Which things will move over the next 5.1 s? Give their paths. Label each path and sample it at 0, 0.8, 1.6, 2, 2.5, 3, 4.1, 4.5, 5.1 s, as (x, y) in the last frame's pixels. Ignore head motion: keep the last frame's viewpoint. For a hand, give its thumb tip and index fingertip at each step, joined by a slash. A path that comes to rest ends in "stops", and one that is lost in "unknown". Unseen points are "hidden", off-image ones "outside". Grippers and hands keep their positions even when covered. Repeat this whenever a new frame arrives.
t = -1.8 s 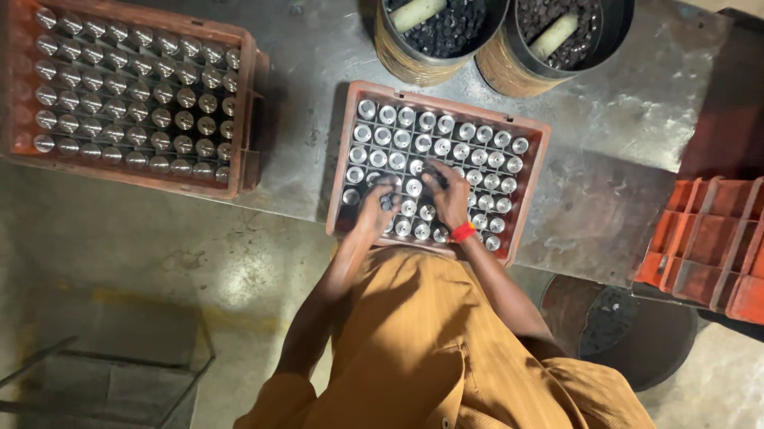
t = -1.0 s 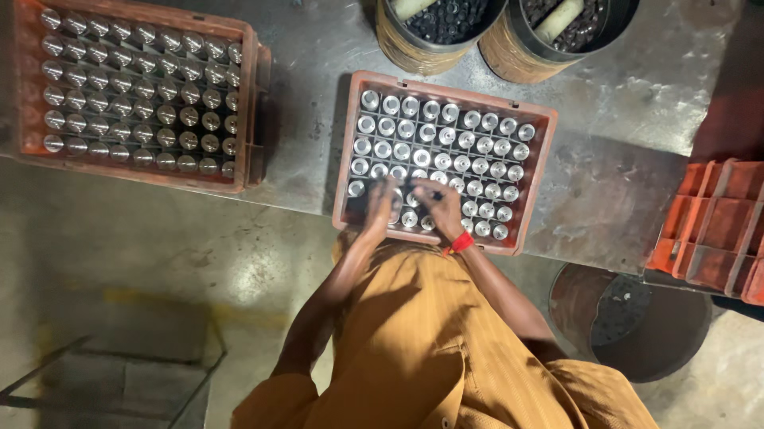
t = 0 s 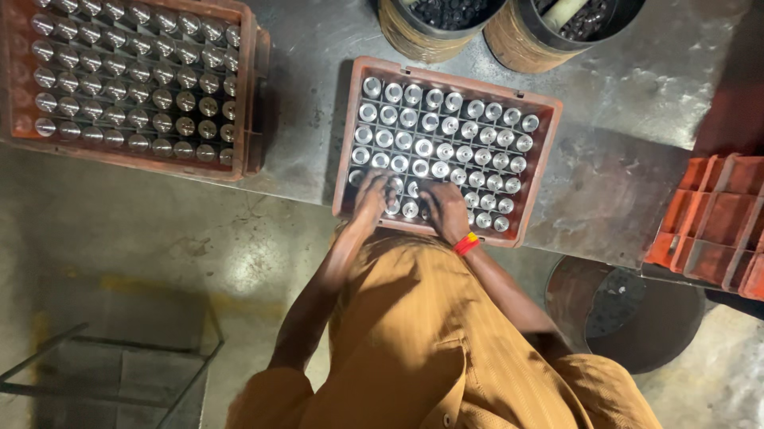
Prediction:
handful of small black discs: hidden hidden hidden (428, 21) outside (416, 171) (405, 187) (403, 189) (411, 187)
left hand: (386, 174)/(388, 171) (393, 179)/(393, 177) (364, 172)/(366, 171) (352, 165)/(354, 163) (359, 155)/(362, 153) (407, 154)/(426, 157) (408, 172)/(416, 163) (405, 171)/(411, 170) (416, 171)/(422, 156)
right hand: (424, 196)/(425, 182) (418, 207)/(417, 199) (462, 69)/(459, 63) (401, 26)/(409, 14) outside (418, 147)/(411, 145) (443, 138)/(450, 122) (448, 163)/(451, 153) (440, 164)/(444, 149)

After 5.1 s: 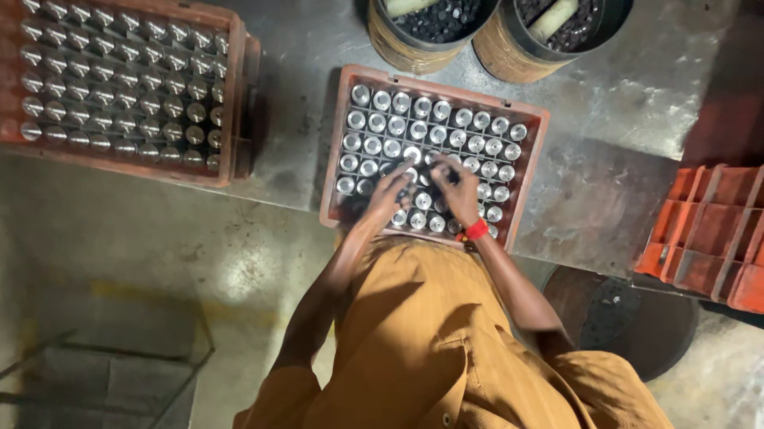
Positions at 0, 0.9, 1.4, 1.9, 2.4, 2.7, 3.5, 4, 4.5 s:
handful of small black discs: (402, 194) (394, 200) (389, 201) (398, 201) (388, 212) (384, 210) (434, 198) (426, 197) (402, 177)
left hand: (407, 178)/(413, 164) (395, 185)/(403, 176) (388, 181)/(397, 183) (406, 191)/(415, 186) (389, 195)/(397, 199) (384, 193)/(393, 201) (442, 176)/(447, 186) (426, 184)/(429, 181) (407, 158)/(412, 169)
right hand: (432, 172)/(435, 157) (424, 187)/(429, 171) (428, 207)/(430, 198) (430, 205)/(435, 189) (421, 232)/(426, 228) (412, 231)/(416, 223) (456, 202)/(459, 185) (449, 202)/(450, 184) (470, 195)/(506, 168)

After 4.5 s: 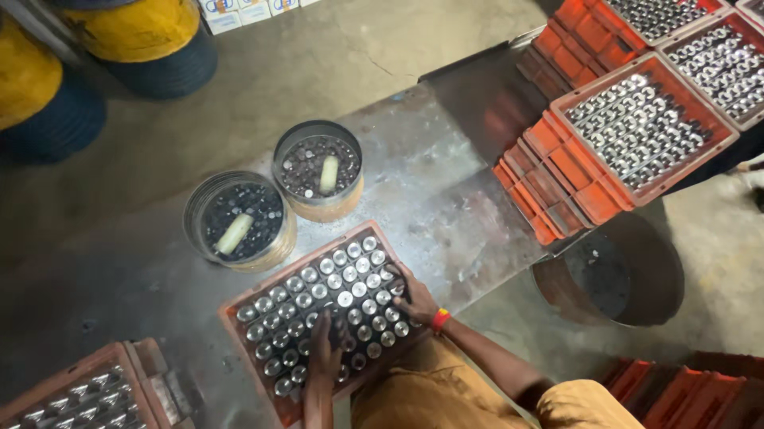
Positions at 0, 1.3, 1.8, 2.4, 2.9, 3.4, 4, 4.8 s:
handful of small black discs: (337, 331) (340, 316) (342, 317) (340, 318) (342, 314) (340, 322) (354, 318) (342, 329)
left hand: (328, 315)/(339, 318) (334, 301)/(333, 289) (339, 300)/(339, 289) (337, 302)/(337, 291) (338, 301)/(338, 290) (338, 307)/(338, 295) (347, 306)/(342, 300) (336, 315)/(339, 306)
right hand: (393, 299)/(399, 260) (356, 285)/(347, 280) (352, 294)/(344, 288) (356, 291)/(354, 275) (369, 271)/(387, 238) (362, 286)/(391, 247) (360, 310)/(356, 303) (352, 295)/(346, 272)

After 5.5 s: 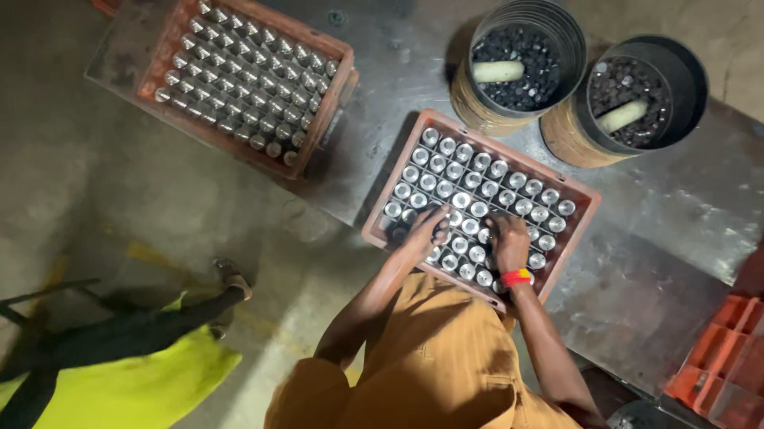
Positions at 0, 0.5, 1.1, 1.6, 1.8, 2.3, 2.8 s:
handful of small black discs: (438, 226) (442, 226) (433, 241) (458, 249) (456, 262) (437, 250) (453, 261)
left hand: (446, 207)/(449, 215) (451, 213)/(457, 212) (435, 221)/(437, 227) (467, 239)/(478, 228) (470, 254)/(476, 245) (445, 229)/(451, 236) (467, 258)/(468, 251)
right hand: (489, 224)/(491, 214) (488, 227)/(501, 209) (480, 256)/(482, 241) (481, 247)/(486, 233) (482, 256)/(478, 250) (474, 260)/(473, 250) (473, 267)/(473, 258)

